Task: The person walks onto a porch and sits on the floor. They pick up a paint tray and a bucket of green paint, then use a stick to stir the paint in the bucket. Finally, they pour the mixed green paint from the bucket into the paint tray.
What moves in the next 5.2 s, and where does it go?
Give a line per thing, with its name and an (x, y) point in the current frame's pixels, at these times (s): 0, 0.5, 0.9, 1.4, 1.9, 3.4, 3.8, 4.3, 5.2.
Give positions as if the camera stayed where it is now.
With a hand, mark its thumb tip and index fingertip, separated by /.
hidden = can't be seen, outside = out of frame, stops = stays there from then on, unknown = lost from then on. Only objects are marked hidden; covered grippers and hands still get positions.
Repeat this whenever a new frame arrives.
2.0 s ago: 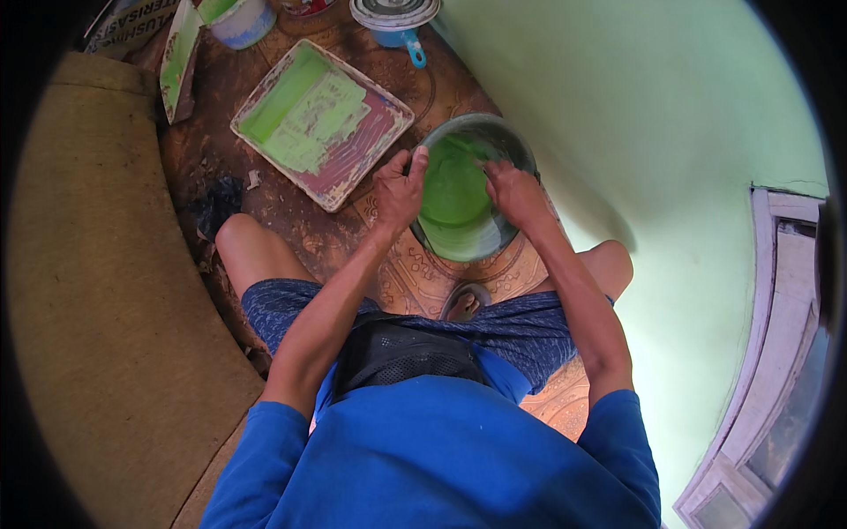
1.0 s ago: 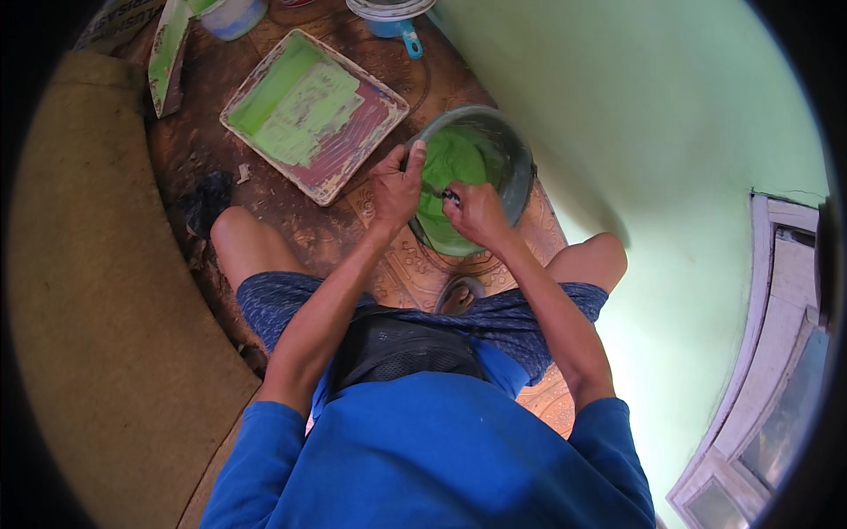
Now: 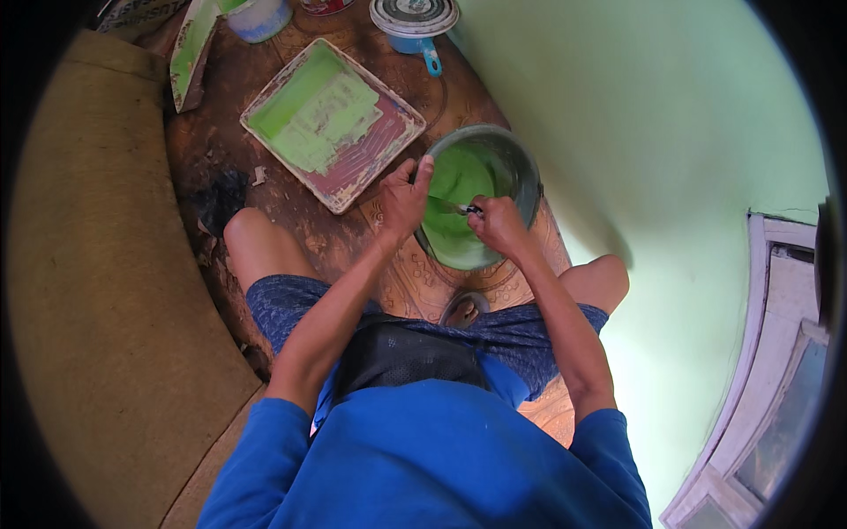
gray bucket of green paint: (478, 196) (471, 199) (473, 197) (464, 192) (454, 192) (447, 193) stops
putty knife with dark handle: (462, 209) (490, 171) (490, 212) (452, 219) (473, 186) (468, 227) (449, 177) (450, 239) (428, 222)
left hand: (429, 161)/(416, 182) (429, 163)/(412, 186) (424, 163)/(411, 186) (410, 162)/(408, 182) (396, 177)/(397, 196) (381, 180)/(387, 199) stops
right hand: (474, 216)/(476, 213) (499, 181)/(501, 174) (497, 224)/(500, 220) (466, 228)/(472, 225) (480, 198)/(482, 191) (477, 227)/(484, 221) (459, 189)/(462, 182) (456, 245)/(462, 239) (439, 237)/(441, 229)

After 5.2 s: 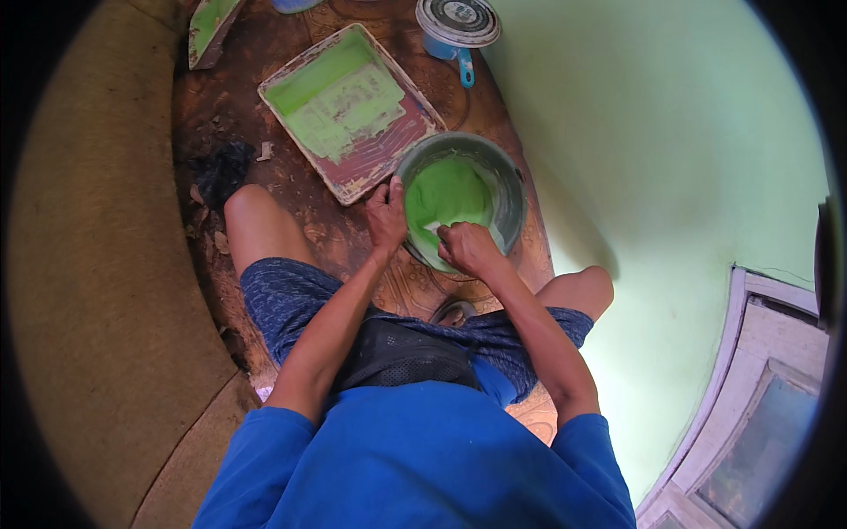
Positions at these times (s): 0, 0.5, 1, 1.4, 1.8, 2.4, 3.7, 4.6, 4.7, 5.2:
putty knife with dark handle: (435, 227) (470, 187) (471, 218) (444, 236) (466, 212) (444, 207) (471, 236) (458, 242) (449, 244) (475, 196)
right hand: (444, 244)/(447, 236) (477, 199)/(481, 197) (475, 229)/(482, 230) (445, 242)/(453, 243) (472, 210)/(477, 210) (449, 221)/(455, 218) (475, 240)/(481, 236) (458, 246)/(469, 247) (449, 246)/(460, 247) (480, 194)/(485, 194)

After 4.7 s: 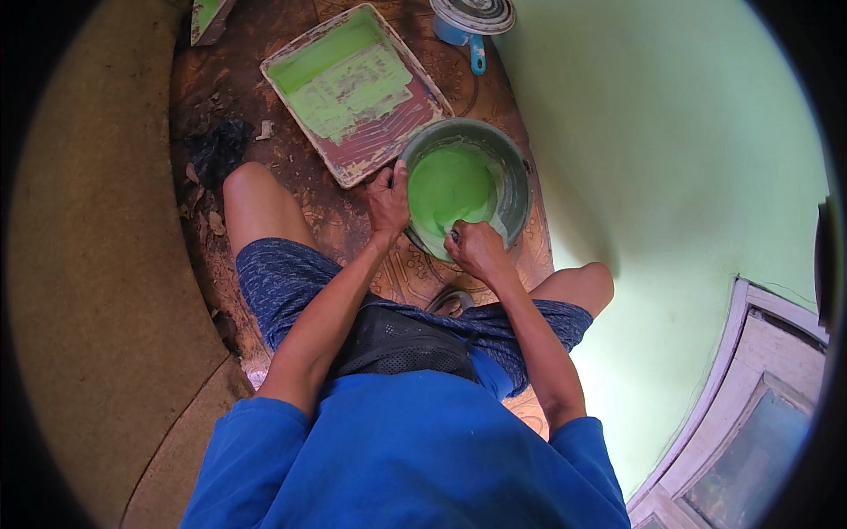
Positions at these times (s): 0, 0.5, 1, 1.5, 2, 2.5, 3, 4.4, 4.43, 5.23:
putty knife with dark handle: (451, 233) (479, 186) (460, 173) (452, 232) (481, 178) (451, 235) (469, 180) (464, 175) (457, 179) (475, 185)
right hand: (451, 235)/(462, 236) (486, 184)/(489, 184) (459, 180)/(466, 178) (456, 237)/(463, 231) (484, 187)/(490, 181) (454, 239)/(463, 235) (473, 186)/(477, 180) (464, 184)/(468, 179) (458, 187)/(462, 181) (478, 195)/(484, 189)

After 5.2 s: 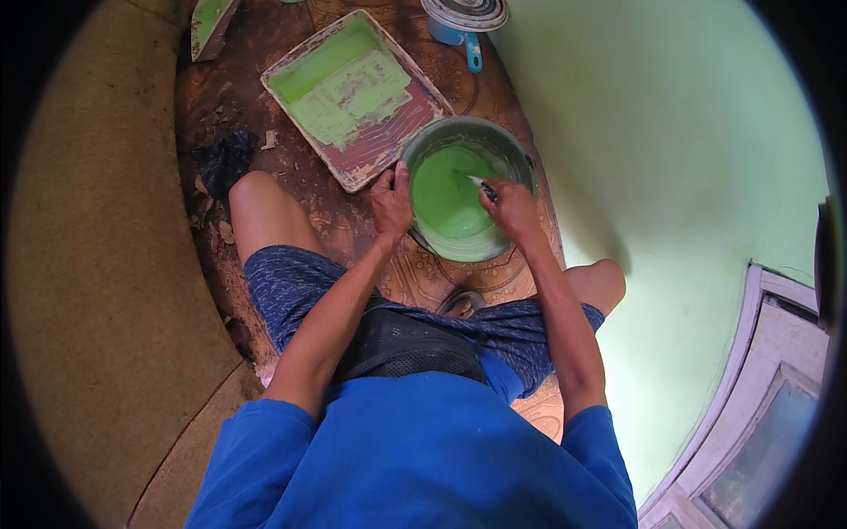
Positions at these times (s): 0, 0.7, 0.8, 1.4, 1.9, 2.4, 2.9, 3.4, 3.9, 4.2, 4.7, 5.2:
putty knife with dark handle: (479, 184) (482, 198) (478, 180) (468, 226) (458, 182) (496, 180) (457, 218) (489, 184) (443, 194) (462, 215) (465, 178) (464, 213)
right hand: (482, 193)/(488, 187) (483, 203)/(490, 203) (482, 189)/(489, 186) (467, 228)/(478, 231) (459, 181)/(468, 181) (495, 181)/(506, 184) (462, 220)/(470, 221) (494, 181)/(502, 186) (445, 202)/(451, 197) (466, 225)/(473, 218) (467, 185)/(474, 182) (466, 221)/(474, 216)

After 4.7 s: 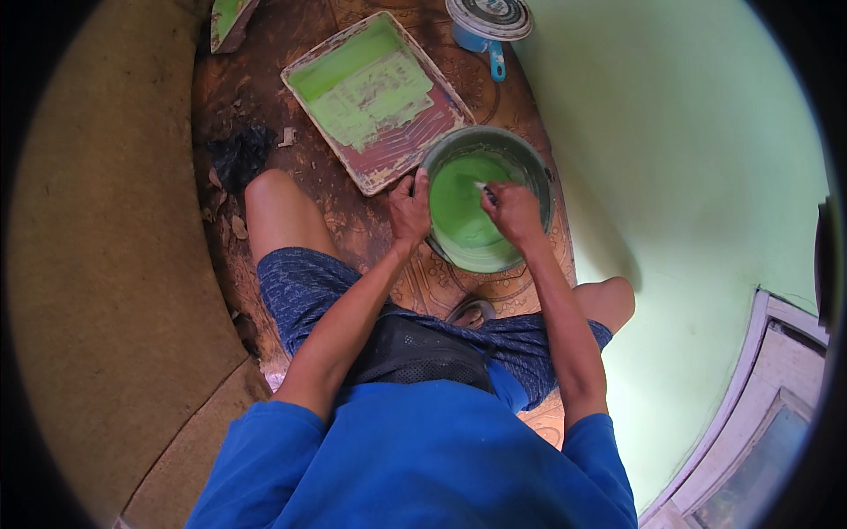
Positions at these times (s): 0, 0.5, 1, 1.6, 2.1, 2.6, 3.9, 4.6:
putty knife with dark handle: (483, 188) (481, 223) (501, 179) (481, 225) (485, 186) (499, 216) (520, 213) (534, 233)
left hand: (423, 172)/(420, 194) (425, 172)/(420, 193) (424, 171)/(420, 193) (423, 170)/(420, 192) (424, 170)/(421, 191) (424, 171)/(422, 193) (424, 170)/(422, 190) (231, 229)/(238, 235)
right hand: (486, 195)/(492, 192) (482, 231)/(490, 226) (502, 185)/(510, 183) (480, 227)/(490, 229) (484, 191)/(494, 195) (505, 223)/(512, 221) (523, 216)/(531, 215) (553, 244)/(554, 239)

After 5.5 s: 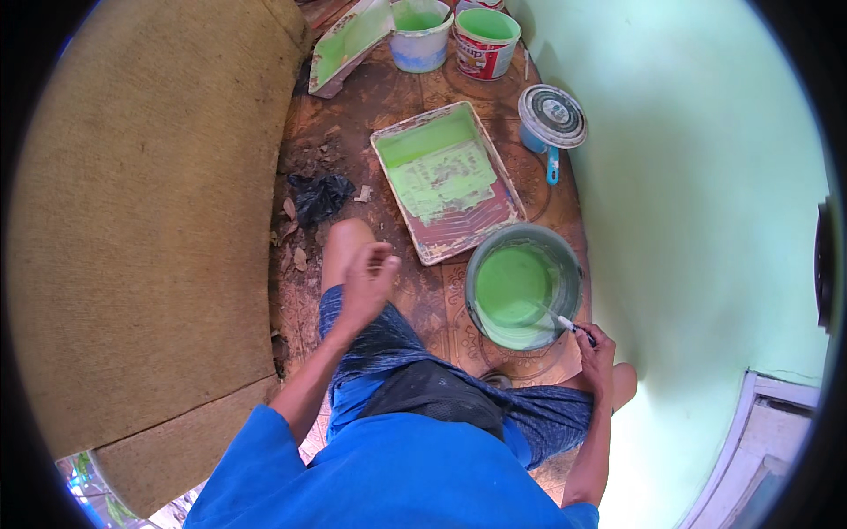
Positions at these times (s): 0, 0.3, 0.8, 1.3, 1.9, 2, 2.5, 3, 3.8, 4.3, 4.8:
gray bucket of green paint: (523, 286) (523, 286) (518, 283) (516, 285) (516, 283) (516, 283) (516, 283) (514, 286) (518, 286) (524, 284) (569, 306)
putty knife with dark handle: (564, 323) (560, 316) (553, 304) (555, 306) (547, 312) (546, 306) (570, 271) (563, 120) (549, 123) stops
reddish paint tray coated in green: (446, 181) (446, 181) (446, 181) (446, 181) (446, 181) (446, 181) (446, 181) (446, 181) (446, 181) (442, 182) (445, 226)
left hand: (390, 257)/(388, 253) (435, 268)/(434, 276) (474, 315)/(469, 300) (479, 324)/(469, 303) (484, 321)/(485, 316) (482, 322)/(485, 316) (484, 323)/(486, 314) (429, 312)/(422, 301) (430, 253)/(430, 252) (431, 257)/(431, 250) (417, 306)/(419, 300)
right hand: (581, 333)/(580, 328) (576, 330)/(575, 324) (581, 330)/(573, 333) (585, 333)/(576, 336) (580, 333)/(572, 337) (580, 332)/(572, 337) (603, 303)/(595, 306) (569, 141)/(562, 144) (541, 331)/(544, 330) (547, 331)/(549, 316) (598, 359)/(603, 344)

